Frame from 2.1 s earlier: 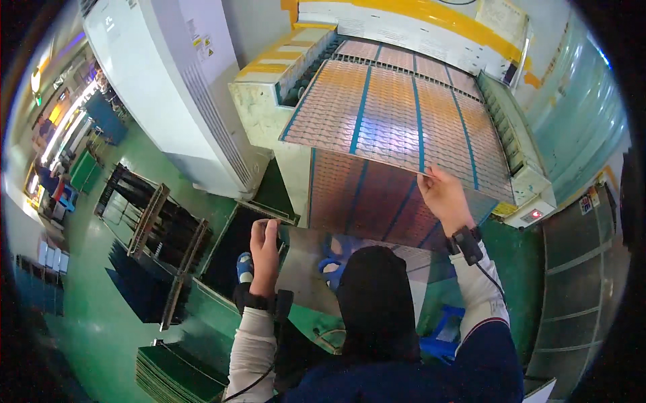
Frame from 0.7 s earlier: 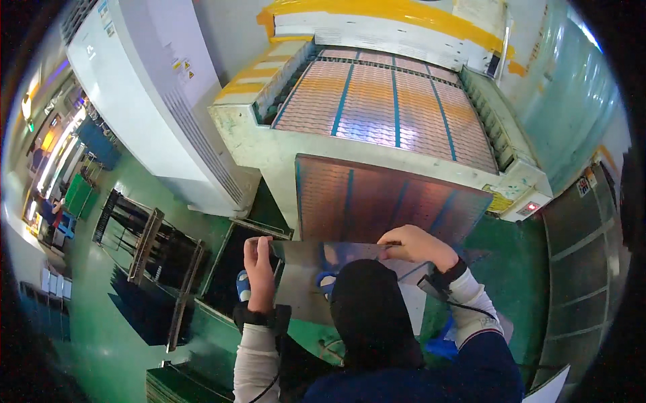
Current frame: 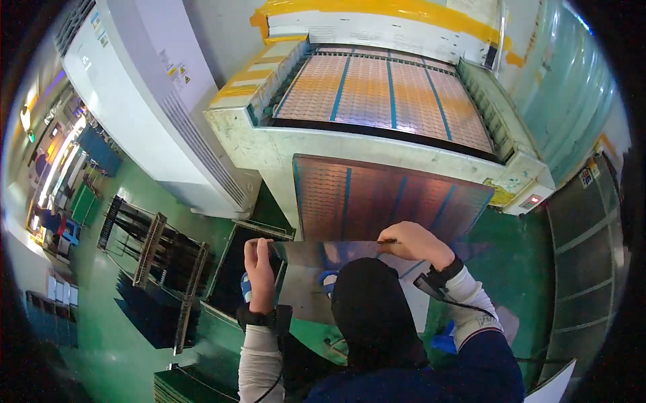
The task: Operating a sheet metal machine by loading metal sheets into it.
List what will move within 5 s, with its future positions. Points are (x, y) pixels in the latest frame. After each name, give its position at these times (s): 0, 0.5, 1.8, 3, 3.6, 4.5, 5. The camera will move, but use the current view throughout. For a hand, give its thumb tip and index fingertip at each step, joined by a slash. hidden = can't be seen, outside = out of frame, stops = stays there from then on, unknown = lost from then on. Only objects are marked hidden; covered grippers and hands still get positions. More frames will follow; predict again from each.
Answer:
copper sheet with blue stripes: (353, 258) (354, 257) (354, 255) (344, 258) (402, 116) (372, 130) (373, 120)
left hand: (260, 241)/(267, 242) (261, 240)/(267, 242) (263, 240)/(267, 242) (252, 264)/(252, 259) (236, 287)/(240, 285) stops
right hand: (385, 248)/(384, 244) (387, 246)/(384, 242) (384, 247)/(384, 241) (386, 242)/(388, 239) (475, 168)/(475, 164) (415, 176)/(403, 181) (407, 163)/(395, 167)

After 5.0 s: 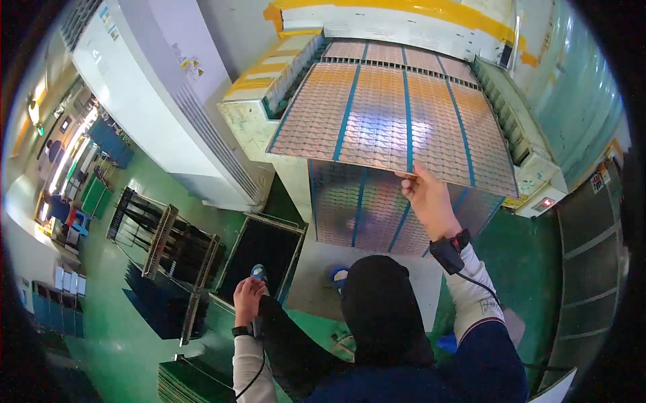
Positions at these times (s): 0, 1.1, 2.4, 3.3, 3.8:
copper sheet with blue stripes: (389, 119) (388, 66) stops
copper sheet with blue stripes: hidden (394, 203) (389, 219) (352, 241) (352, 244)
copper sheet with blue stripes: (389, 210) (393, 204) (389, 223) (345, 246) (338, 254)
left hand: (247, 281)/(251, 278) (247, 280)/(252, 278) (269, 269)/(272, 268) (293, 224)/(289, 224) (293, 233)/(288, 229)
right hand: (421, 162)/(409, 165) (413, 188)/(414, 174) (414, 206)/(415, 196) (402, 236)/(409, 237) (401, 234)/(411, 236)

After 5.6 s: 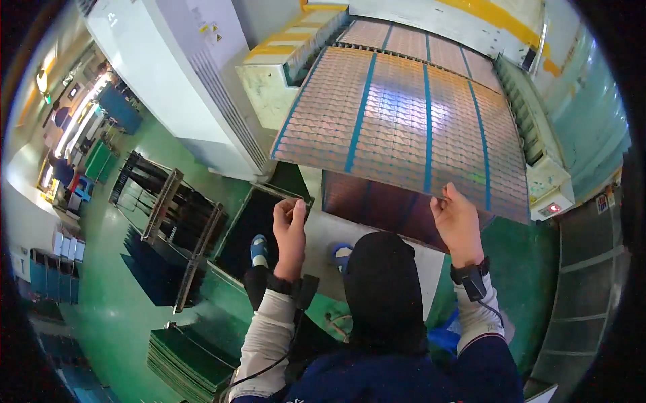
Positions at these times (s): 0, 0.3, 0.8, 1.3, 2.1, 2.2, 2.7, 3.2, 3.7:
copper sheet with blue stripes: (404, 119) (407, 114) (409, 102) (410, 96) (418, 80) stops
right hand: (454, 187)/(452, 189) (458, 178)/(454, 181) (456, 158)/(452, 154) (458, 149)/(450, 146) (405, 235)/(405, 224) (408, 238)/(407, 228) (410, 225)/(410, 222) stops

